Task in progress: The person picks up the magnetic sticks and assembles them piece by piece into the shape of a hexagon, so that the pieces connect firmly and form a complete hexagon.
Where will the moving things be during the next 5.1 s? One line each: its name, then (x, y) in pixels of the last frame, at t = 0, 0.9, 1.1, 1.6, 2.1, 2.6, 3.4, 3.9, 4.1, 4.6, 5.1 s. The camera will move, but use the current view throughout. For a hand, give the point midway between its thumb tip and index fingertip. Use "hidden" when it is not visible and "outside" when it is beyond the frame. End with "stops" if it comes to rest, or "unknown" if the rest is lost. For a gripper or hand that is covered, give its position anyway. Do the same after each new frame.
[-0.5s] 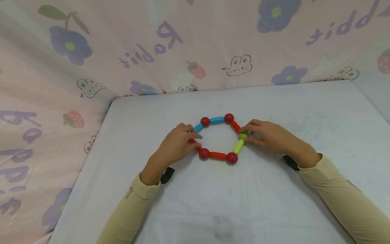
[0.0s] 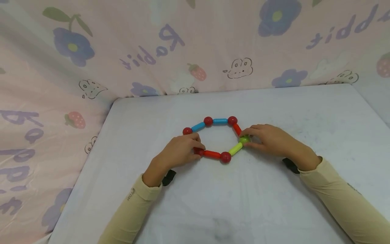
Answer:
hexagon of colorful magnetic sticks and balls: (216, 138) (215, 137) (216, 138) (220, 144) (218, 143) (218, 142) (220, 142) (226, 141) stops
left hand: (204, 157) (202, 152) (202, 152) (200, 151) (194, 149) (190, 149) (196, 149) (202, 149) (202, 148) (200, 147) (198, 145)
right hand: (246, 143) (248, 136) (248, 135) (246, 142) (248, 141) (251, 140) (249, 141) (249, 136) (252, 139) (251, 143) (255, 141)

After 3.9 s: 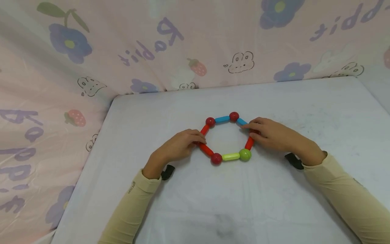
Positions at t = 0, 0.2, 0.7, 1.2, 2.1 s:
left hand: (203, 146) (202, 145) (201, 144) (199, 142) (197, 136)
right hand: (250, 132) (253, 135) (253, 139) (256, 138) (254, 131)

